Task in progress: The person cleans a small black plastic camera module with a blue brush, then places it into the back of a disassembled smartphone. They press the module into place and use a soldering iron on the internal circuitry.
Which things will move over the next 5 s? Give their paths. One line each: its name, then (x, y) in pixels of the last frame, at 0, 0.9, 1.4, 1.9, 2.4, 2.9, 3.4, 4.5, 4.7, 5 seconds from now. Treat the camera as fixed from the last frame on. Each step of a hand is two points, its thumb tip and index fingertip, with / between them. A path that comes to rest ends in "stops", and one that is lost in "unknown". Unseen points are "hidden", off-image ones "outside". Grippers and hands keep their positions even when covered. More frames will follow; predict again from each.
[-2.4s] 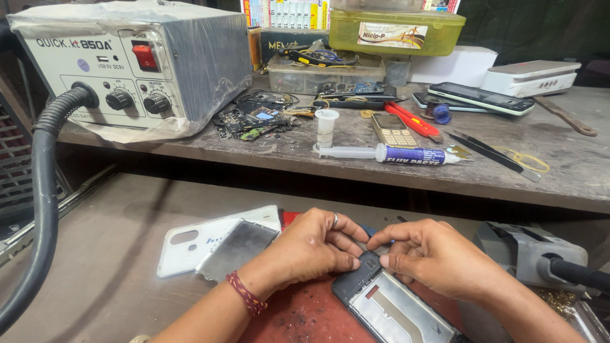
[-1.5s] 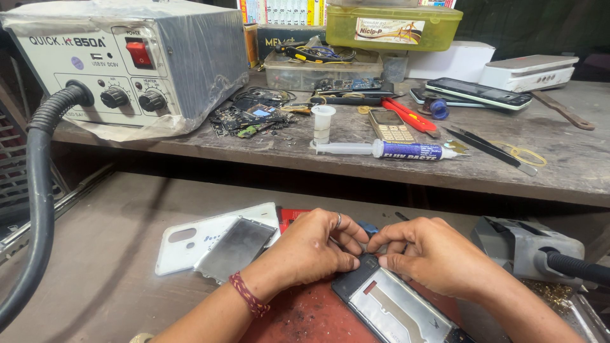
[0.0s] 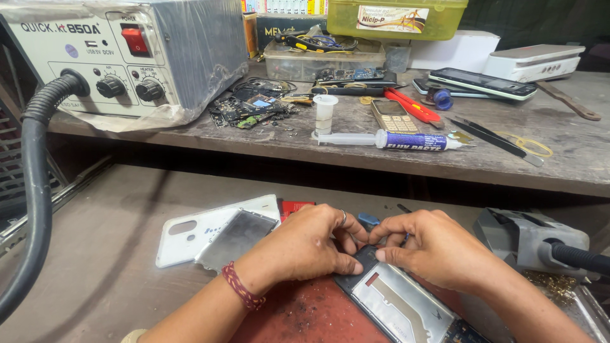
disassembled black smartphone: (402, 305) (403, 309) (404, 311) (404, 309) (404, 311) (402, 310) (406, 312) (408, 319) stops
left hand: (356, 273)/(361, 244) (354, 280)/(361, 253) (352, 281)/(358, 251) (353, 279)/(359, 242) (351, 280)/(359, 245) (353, 280)/(362, 244) (354, 281)/(356, 250) (354, 294)/(360, 246) (354, 294)/(359, 246) (350, 289)/(352, 249)
right hand: (375, 257)/(373, 242) (374, 264)/(373, 248) (374, 280)/(366, 254) (370, 273)/(367, 251) (372, 275)/(370, 253) (368, 268)/(370, 252) stops

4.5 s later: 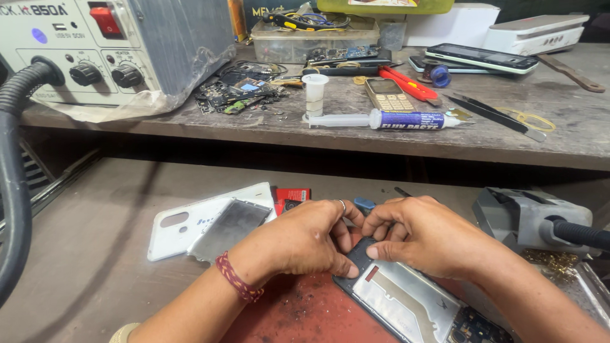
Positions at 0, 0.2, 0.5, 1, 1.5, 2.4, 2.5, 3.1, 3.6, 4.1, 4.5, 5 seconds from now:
disassembled black smartphone: (408, 302) (409, 301) (408, 304) (419, 309) (419, 309) (414, 301) (415, 302) (414, 307) (415, 309) (414, 306) (417, 299) (418, 302)
left hand: (353, 280)/(358, 232) (352, 279)/(357, 231) (349, 275)/(350, 234) (347, 288)/(370, 229) (344, 289)/(358, 235) (354, 260)/(367, 234) (351, 258)/(357, 234) (359, 258)/(346, 244) (366, 261)/(349, 255) (369, 258)/(357, 256) (369, 247)/(362, 248) (371, 248)/(361, 251)
right hand: (366, 254)/(367, 235) (365, 254)/(366, 236) (365, 256)/(371, 236) (365, 254)/(365, 234) (367, 256)/(370, 237) (369, 253)/(366, 233) (369, 255)/(365, 234) (369, 256)/(365, 234) (371, 257)/(369, 240) (372, 246)/(359, 234) (383, 238)/(369, 221) (389, 242)/(369, 214)

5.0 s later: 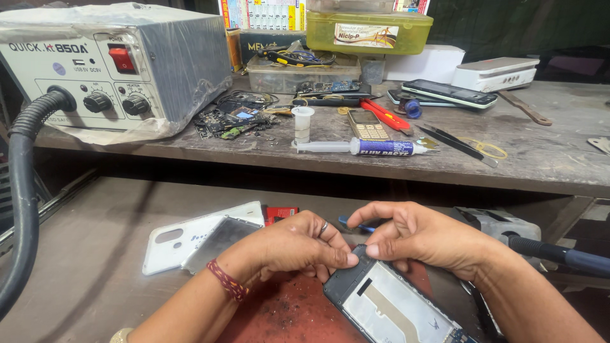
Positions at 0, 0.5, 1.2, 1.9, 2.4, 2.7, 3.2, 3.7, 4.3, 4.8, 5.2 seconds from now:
disassembled black smartphone: (395, 309) (393, 308) (385, 305) (384, 306) (389, 304) (388, 304) (387, 306) (389, 298) (387, 298) (383, 297) (392, 298)
left hand: (353, 261)/(344, 263) (353, 258)/(340, 263) (354, 255)/(336, 262) (356, 260)/(339, 261) (353, 249)/(343, 257) (349, 250)/(340, 257) (351, 253)/(342, 259) (352, 247)/(330, 257) (349, 247)/(332, 252) (347, 242)/(322, 247) (340, 247)/(343, 244)
right hand: (368, 253)/(352, 229) (364, 253)/(352, 225) (369, 257)/(351, 226) (363, 243)/(347, 228) (355, 239)/(349, 221) (359, 227)/(347, 225) (352, 240)/(345, 222) (358, 232)/(350, 214) (359, 238)/(350, 216) (350, 235)/(348, 227) (360, 228)/(358, 216)

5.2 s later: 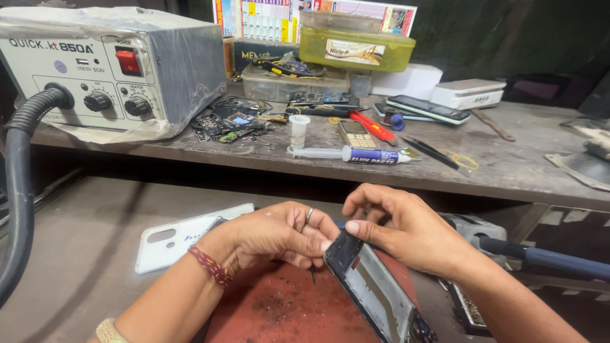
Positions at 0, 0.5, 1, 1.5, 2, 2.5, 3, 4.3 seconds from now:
disassembled black smartphone: (376, 293) (412, 289) (410, 271) (403, 266) (398, 268) (409, 271) (383, 274) (372, 284)
left hand: (331, 247)/(333, 244) (365, 255)/(345, 241) (355, 244)/(356, 232) (353, 242)/(349, 238) (349, 229)/(349, 225) (346, 242)/(346, 235) (338, 232)/(343, 223) (339, 221)/(351, 215)
right hand: (349, 230)/(347, 219) (368, 215)/(359, 244) (379, 224)/(372, 218) (366, 223)/(363, 220) (356, 214)/(358, 213) (370, 214)/(375, 207) (355, 218)/(356, 223) (354, 230)/(346, 232)

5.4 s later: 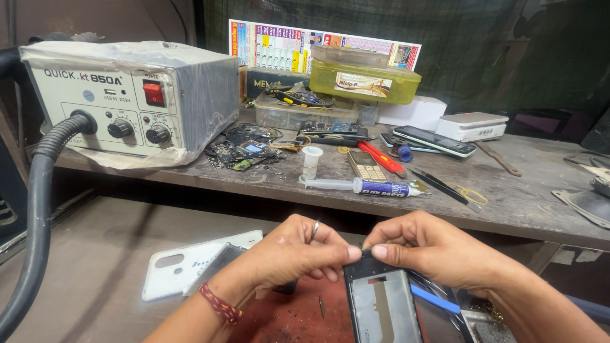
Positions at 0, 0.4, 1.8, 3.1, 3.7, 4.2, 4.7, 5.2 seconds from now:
disassembled black smartphone: (381, 310) (377, 310) (368, 318) (389, 331) (369, 331) (357, 338) stops
left hand: (351, 252)/(343, 264) (350, 258)/(343, 264) (357, 267)/(340, 275) (341, 278)/(352, 275) (325, 258)/(333, 250) (325, 288)/(329, 277) (324, 296)/(327, 281) (324, 294)/(329, 279)
right hand: (371, 253)/(362, 265) (371, 232)/(365, 251) (372, 270)/(351, 251) (378, 270)/(375, 274) (356, 272)/(353, 276) (347, 282)/(350, 276) (344, 290)/(346, 278) (349, 290)/(350, 279)

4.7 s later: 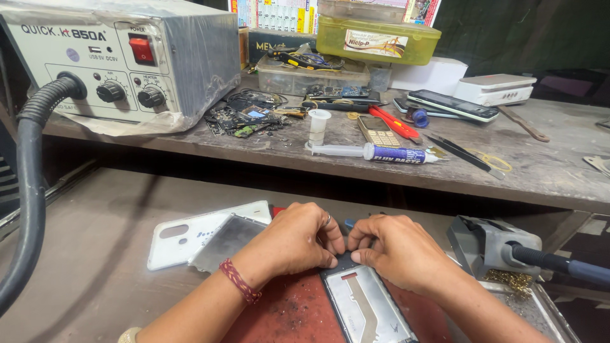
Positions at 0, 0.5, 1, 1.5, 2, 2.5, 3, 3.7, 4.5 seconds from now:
disassembled black smartphone: (364, 306) (363, 307) (365, 306) (362, 299) (361, 293) (362, 295) (364, 298) (369, 302) (369, 302)
black plastic camera module cover: hidden hidden hidden hidden (288, 242) (291, 241) (294, 249) (335, 251) (370, 241)
left hand: (331, 264)/(335, 250) (332, 262)/(337, 247) (331, 267)/(339, 248) (331, 254)/(338, 240) (299, 221)/(305, 206) (288, 246)/(302, 215) (302, 234)/(299, 217) (338, 217)/(342, 210) (352, 230)/(359, 216)
right hand: (353, 258)/(355, 246) (358, 258)/(359, 248) (360, 261)/(357, 244) (360, 262)/(358, 241) (360, 266)/(340, 242) (357, 264)/(342, 238) (356, 260)/(346, 235) (361, 269)/(341, 238) (398, 238)/(378, 215)

